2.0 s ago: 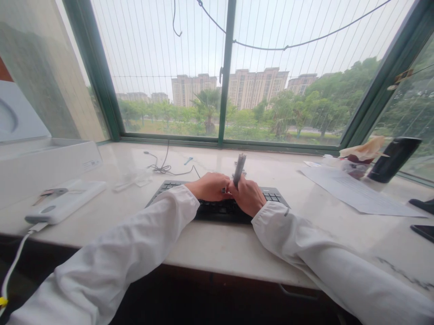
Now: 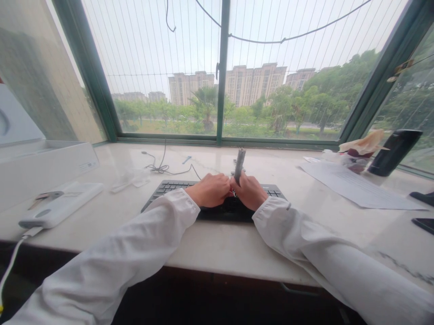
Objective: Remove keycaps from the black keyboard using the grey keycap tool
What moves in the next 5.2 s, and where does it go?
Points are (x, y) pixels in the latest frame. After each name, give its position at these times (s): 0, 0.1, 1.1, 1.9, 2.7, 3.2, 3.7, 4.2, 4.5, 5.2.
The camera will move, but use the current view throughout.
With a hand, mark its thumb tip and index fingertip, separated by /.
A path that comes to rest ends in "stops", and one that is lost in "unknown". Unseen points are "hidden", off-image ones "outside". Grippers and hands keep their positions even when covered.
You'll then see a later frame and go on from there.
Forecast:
grey keycap tool: (239, 167) (238, 167) (247, 159) (243, 161) (240, 166) (241, 166) (240, 168) (242, 165) (236, 169) (237, 166)
right hand: (233, 179)/(234, 180) (232, 180)/(233, 179) (240, 170)/(242, 171) (237, 174)/(239, 179) (232, 179)/(236, 185) (232, 180)/(235, 186) (231, 181)/(234, 189) (232, 179)/(234, 187) stops

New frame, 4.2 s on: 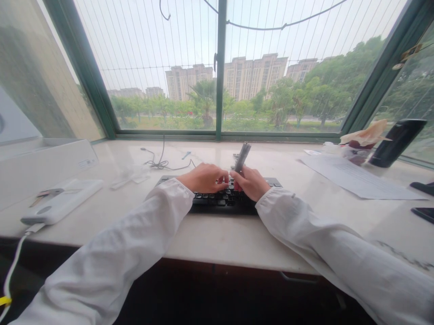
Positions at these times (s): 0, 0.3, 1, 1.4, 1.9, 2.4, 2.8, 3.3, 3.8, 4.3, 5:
grey keycap tool: (241, 159) (236, 163) (237, 159) (232, 162) (234, 161) (234, 161) (237, 159) (234, 159) (230, 164) (231, 160) (243, 154)
left hand: (225, 186)/(226, 184) (230, 188)/(225, 185) (230, 188)/(228, 186) (230, 186)/(227, 186) (229, 185)/(229, 186) (229, 181)/(224, 181) (227, 173)/(228, 171) (227, 169)/(226, 170) (216, 171)/(218, 179) (227, 178)/(227, 181) (232, 184)/(228, 182)
right hand: (231, 172)/(234, 181) (228, 177)/(229, 179) (229, 174)/(232, 178) (226, 176)/(229, 178) (227, 176)/(230, 177) (229, 178)/(231, 179) (229, 176)/(231, 174) (229, 177)/(228, 173) (223, 180)/(226, 177) (224, 178)/(226, 176) (230, 168)/(232, 172)

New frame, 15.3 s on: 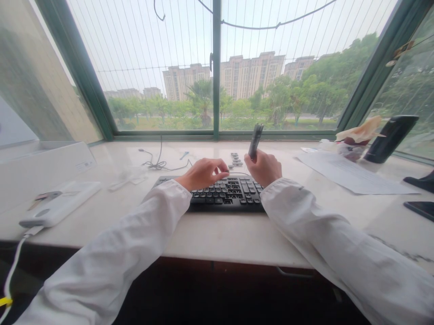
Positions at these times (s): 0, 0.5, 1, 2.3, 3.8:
black keycap: (227, 172) (219, 170) (218, 170) (228, 157) (229, 158)
left hand: (229, 176)/(226, 174) (220, 172)/(219, 170) (218, 172)/(218, 170) (230, 159)/(228, 159) (231, 160)/(230, 158)
right hand: (247, 155)/(248, 160) (252, 153)/(256, 156) (252, 151)/(255, 157) (258, 152)/(261, 157) (258, 152)/(261, 157)

